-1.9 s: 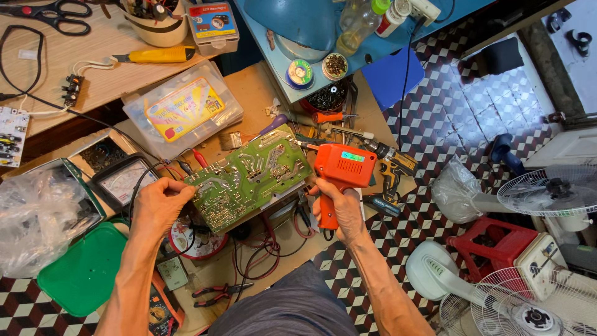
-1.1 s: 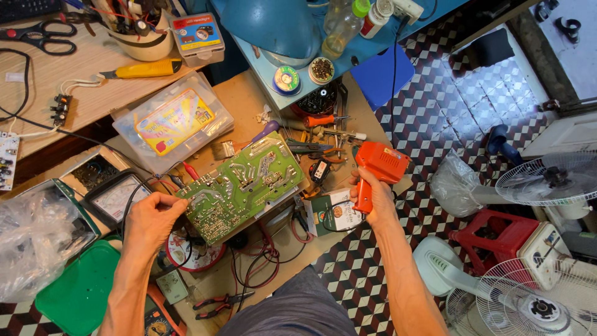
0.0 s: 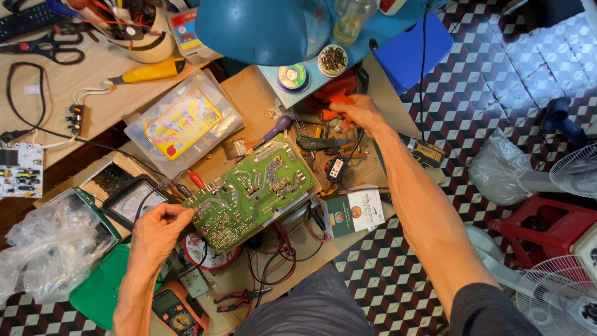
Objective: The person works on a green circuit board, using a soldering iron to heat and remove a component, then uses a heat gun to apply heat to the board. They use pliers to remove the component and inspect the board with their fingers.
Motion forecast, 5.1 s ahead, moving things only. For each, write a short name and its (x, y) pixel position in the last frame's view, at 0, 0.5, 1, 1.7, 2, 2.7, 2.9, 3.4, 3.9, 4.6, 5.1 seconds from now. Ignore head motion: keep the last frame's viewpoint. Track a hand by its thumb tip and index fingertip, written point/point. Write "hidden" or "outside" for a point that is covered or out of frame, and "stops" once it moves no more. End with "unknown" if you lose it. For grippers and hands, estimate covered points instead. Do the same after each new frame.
red-handled scissors: (315, 217) (315, 217) (315, 217) (315, 217) (315, 217) (312, 218) (313, 221) (304, 228) (321, 265) (209, 266) (214, 258)
right hand: (334, 107)/(346, 100) (367, 167)/(367, 166) (353, 165)/(352, 145) (363, 210)/(361, 214) (325, 238)/(333, 234) (315, 234)/(333, 231) (317, 234)/(331, 232) (300, 246)/(307, 242) (312, 277)/(330, 276) (228, 259)/(227, 276) (246, 235)/(227, 268)

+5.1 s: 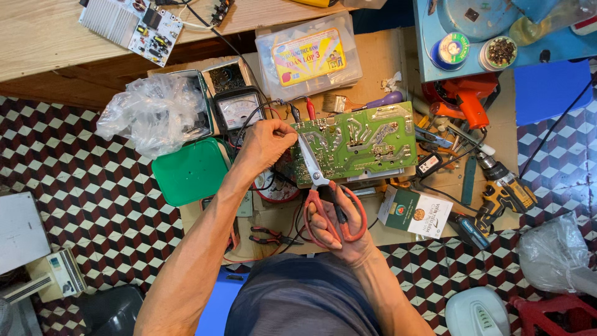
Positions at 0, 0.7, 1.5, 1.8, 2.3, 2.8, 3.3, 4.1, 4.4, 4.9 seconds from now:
red-handled scissors: (324, 191) (322, 193) (344, 217) (355, 240) stops
green circuit board: (354, 144) (354, 144) (354, 144) (354, 144) (366, 138) (353, 199) outside stops
tangled copper wire bundle: hidden hidden hidden (308, 206) (399, 269) (554, 239) (591, 186) (494, 192) (538, 221) outside
left hand: (293, 137)/(291, 137) (294, 139)/(289, 139) (272, 147)/(276, 143) (301, 177)/(309, 169) (315, 118)/(300, 110) (296, 173)/(282, 163) (556, 237)/(513, 189) (473, 193)/(478, 169) (532, 213)/(521, 182) outside
right hand: (342, 188)/(314, 209) (341, 193)/(313, 214) (345, 228)/(352, 206) (286, 211)/(292, 190) (405, 260)/(395, 250) (564, 246)/(545, 224) outside/(564, 186) (497, 255)/(469, 235) (577, 245)/(525, 200) outside

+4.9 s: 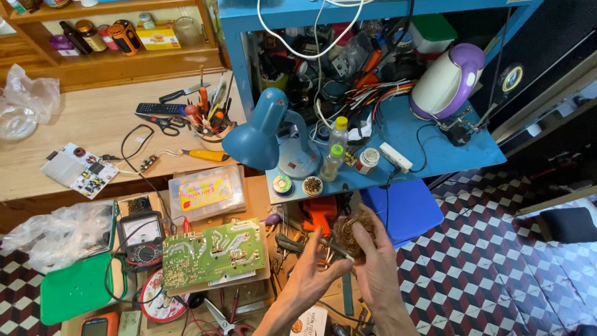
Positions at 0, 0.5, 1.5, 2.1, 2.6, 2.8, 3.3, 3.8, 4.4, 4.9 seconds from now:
green circuit board: (214, 255) (214, 255) (184, 237) (165, 224) (151, 219) (161, 220) (180, 219) (178, 214) (174, 209) (169, 207)
tangled copper wire bundle: (354, 233) (338, 238) hidden hidden hidden hidden hidden hidden hidden hidden
left hand: (345, 258)/(328, 231) (321, 228)/(344, 237) (177, 244)/(172, 239) (181, 229)/(182, 226) (164, 226)/(165, 221) (169, 226)/(170, 222) (178, 230)/(180, 223) (188, 232)/(186, 222) (187, 232)/(176, 221) (227, 234)/(220, 213)
right hand: (355, 227)/(353, 209) (336, 243)/(339, 218) (272, 221)/(279, 215) (255, 215)/(262, 214) (259, 208)/(264, 208) (263, 213)/(266, 215) (266, 216)/(271, 215) (260, 219)/(264, 214) (256, 224)/(268, 213) (251, 242)/(261, 224)

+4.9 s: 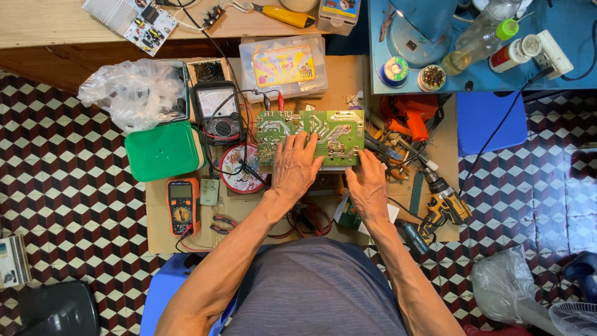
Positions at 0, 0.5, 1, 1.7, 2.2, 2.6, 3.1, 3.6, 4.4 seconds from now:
green circuit board: (312, 138) (308, 145) (307, 147) (314, 138) (310, 127) (316, 131) stops
left hand: (321, 159)/(314, 133) (301, 182)/(303, 183) (300, 172)/(300, 172) (296, 147)/(284, 147) (300, 134)/(279, 125) (311, 142)/(284, 128) (319, 146)/(283, 124) stops
right hand: (349, 170)/(360, 150) (351, 147)/(363, 126) (347, 139)/(356, 121) (349, 157)/(359, 149) (347, 154)/(356, 145) (338, 161)/(344, 149) (335, 145)/(341, 139) (326, 142)/(335, 129) (325, 140)/(331, 132)

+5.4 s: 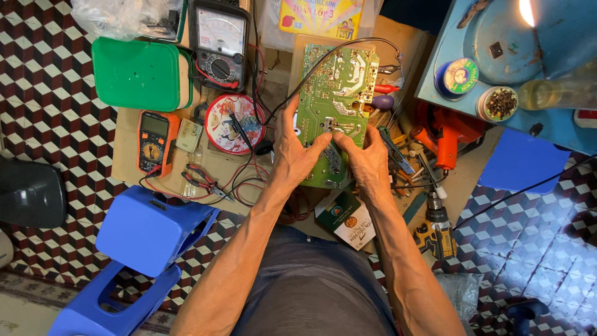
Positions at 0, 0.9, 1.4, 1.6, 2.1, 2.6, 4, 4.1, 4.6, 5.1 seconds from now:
left hand: (327, 137)/(297, 96) (328, 128)/(296, 98) stops

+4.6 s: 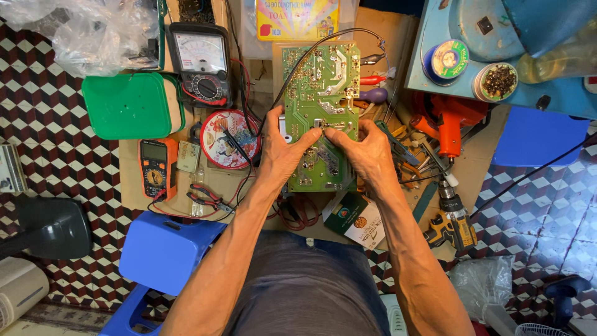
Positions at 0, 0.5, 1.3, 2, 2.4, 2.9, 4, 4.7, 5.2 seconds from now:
left hand: (318, 133)/(288, 106) (321, 132)/(288, 105) (323, 132)/(292, 105) (324, 132)/(294, 105) (323, 133)/(292, 107) (325, 127)/(295, 105) (327, 123)/(293, 103) (322, 125)/(300, 107) (325, 122)/(301, 102)
right hand: (331, 132)/(347, 127) (334, 131)/(349, 128) (336, 125)/(347, 125) (336, 124)/(348, 126) (335, 119)/(348, 124) (340, 119)/(351, 130) (339, 121)/(349, 127) (330, 122)/(336, 125) (448, 227)/(445, 221)

